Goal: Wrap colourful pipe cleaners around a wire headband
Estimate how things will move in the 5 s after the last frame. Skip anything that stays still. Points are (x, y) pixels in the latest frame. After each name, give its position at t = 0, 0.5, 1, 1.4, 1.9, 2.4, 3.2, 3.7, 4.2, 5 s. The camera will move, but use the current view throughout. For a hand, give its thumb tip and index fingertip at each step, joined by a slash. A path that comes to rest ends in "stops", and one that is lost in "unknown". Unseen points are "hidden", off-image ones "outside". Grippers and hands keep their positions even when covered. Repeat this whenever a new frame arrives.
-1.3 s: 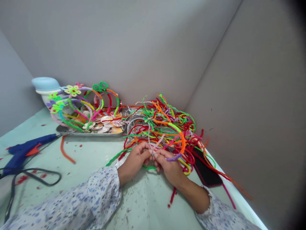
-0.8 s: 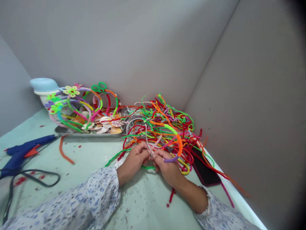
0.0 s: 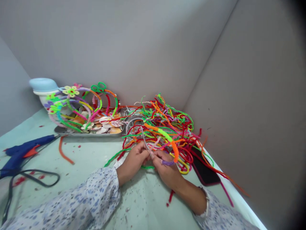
wire headband wrapped in orange, green and purple: (165, 134) (166, 135) (161, 139) (158, 143) (160, 142) (155, 146) (156, 147) (158, 147) (154, 151) (158, 149)
pale pink pipe cleaner: (154, 148) (154, 148) (154, 148) (153, 151) (153, 151) (152, 154) (152, 154) (152, 153) (152, 156) (152, 153)
left hand: (150, 153)/(149, 154) (151, 151)/(150, 154) (151, 152)/(151, 152) (151, 153)/(151, 152) (152, 151)/(150, 154) (152, 152)/(150, 154) (150, 152)/(150, 157) (150, 153)/(148, 160) stops

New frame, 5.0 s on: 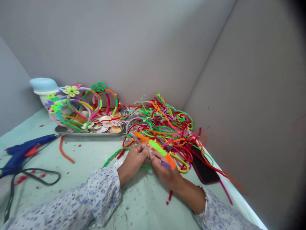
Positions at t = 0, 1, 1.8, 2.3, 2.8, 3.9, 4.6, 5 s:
wire headband wrapped in orange, green and purple: (157, 148) (157, 143) (153, 151) (153, 154) (157, 151) (159, 139) stops

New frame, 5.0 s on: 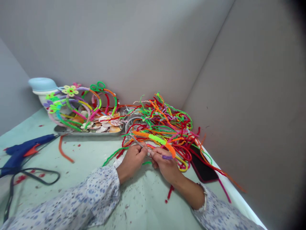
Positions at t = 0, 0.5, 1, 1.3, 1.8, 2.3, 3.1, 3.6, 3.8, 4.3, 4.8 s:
wire headband wrapped in orange, green and purple: (157, 139) (156, 138) (156, 138) (156, 136) (159, 134) (160, 135) (170, 130) (171, 127) (171, 126) (172, 127) (175, 125)
left hand: (148, 147)/(144, 156) (147, 147)/(144, 157) (147, 147)/(143, 158) (147, 148)/(144, 158) (147, 149)/(143, 158) (147, 150)/(143, 157) (149, 151)/(149, 155) (150, 150)/(149, 155) (152, 150)/(151, 155) (153, 149)/(153, 150) (153, 151)/(155, 151)

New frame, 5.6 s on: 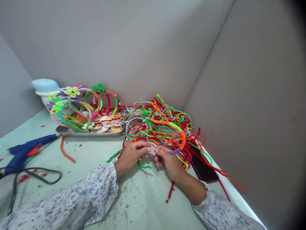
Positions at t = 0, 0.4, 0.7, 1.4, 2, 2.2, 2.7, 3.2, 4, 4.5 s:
wire headband wrapped in orange, green and purple: (175, 126) (176, 126) (176, 126) (177, 126) (177, 126) (176, 127) (172, 131) (167, 132) (160, 136) (156, 139)
left hand: (153, 149)/(155, 151) (153, 149)/(155, 150) (152, 148)/(155, 150) (153, 149)/(156, 148) (152, 149)/(155, 148) (152, 148)/(155, 149) (152, 148)/(154, 149) (152, 148)/(151, 152) (150, 148)/(149, 152) (150, 149)/(149, 153)

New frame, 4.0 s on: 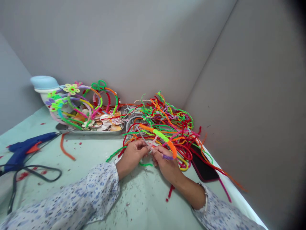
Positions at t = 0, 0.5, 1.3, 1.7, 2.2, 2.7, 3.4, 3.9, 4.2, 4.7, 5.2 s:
wire headband wrapped in orange, green and purple: (161, 135) (157, 138) (158, 137) (161, 133) (160, 131) (160, 120) (160, 120) (159, 122) (159, 120) (157, 130) (154, 134)

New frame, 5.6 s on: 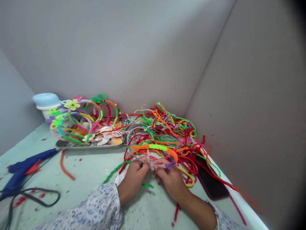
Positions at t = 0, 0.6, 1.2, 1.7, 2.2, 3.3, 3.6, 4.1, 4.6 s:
wire headband wrapped in orange, green and purple: (158, 147) (154, 150) (156, 156) (161, 151) (162, 145) (157, 146) (161, 150) (162, 149) (162, 145)
left hand: (149, 162)/(147, 171) (148, 162)/(147, 173) (150, 163)/(147, 174) (152, 162)/(151, 170) (153, 162)/(152, 160) (154, 162)/(154, 161) (153, 161)/(156, 160) stops
right hand: (155, 166)/(153, 169) (154, 168)/(152, 173) (156, 165)/(157, 175) (158, 163)/(157, 169) stops

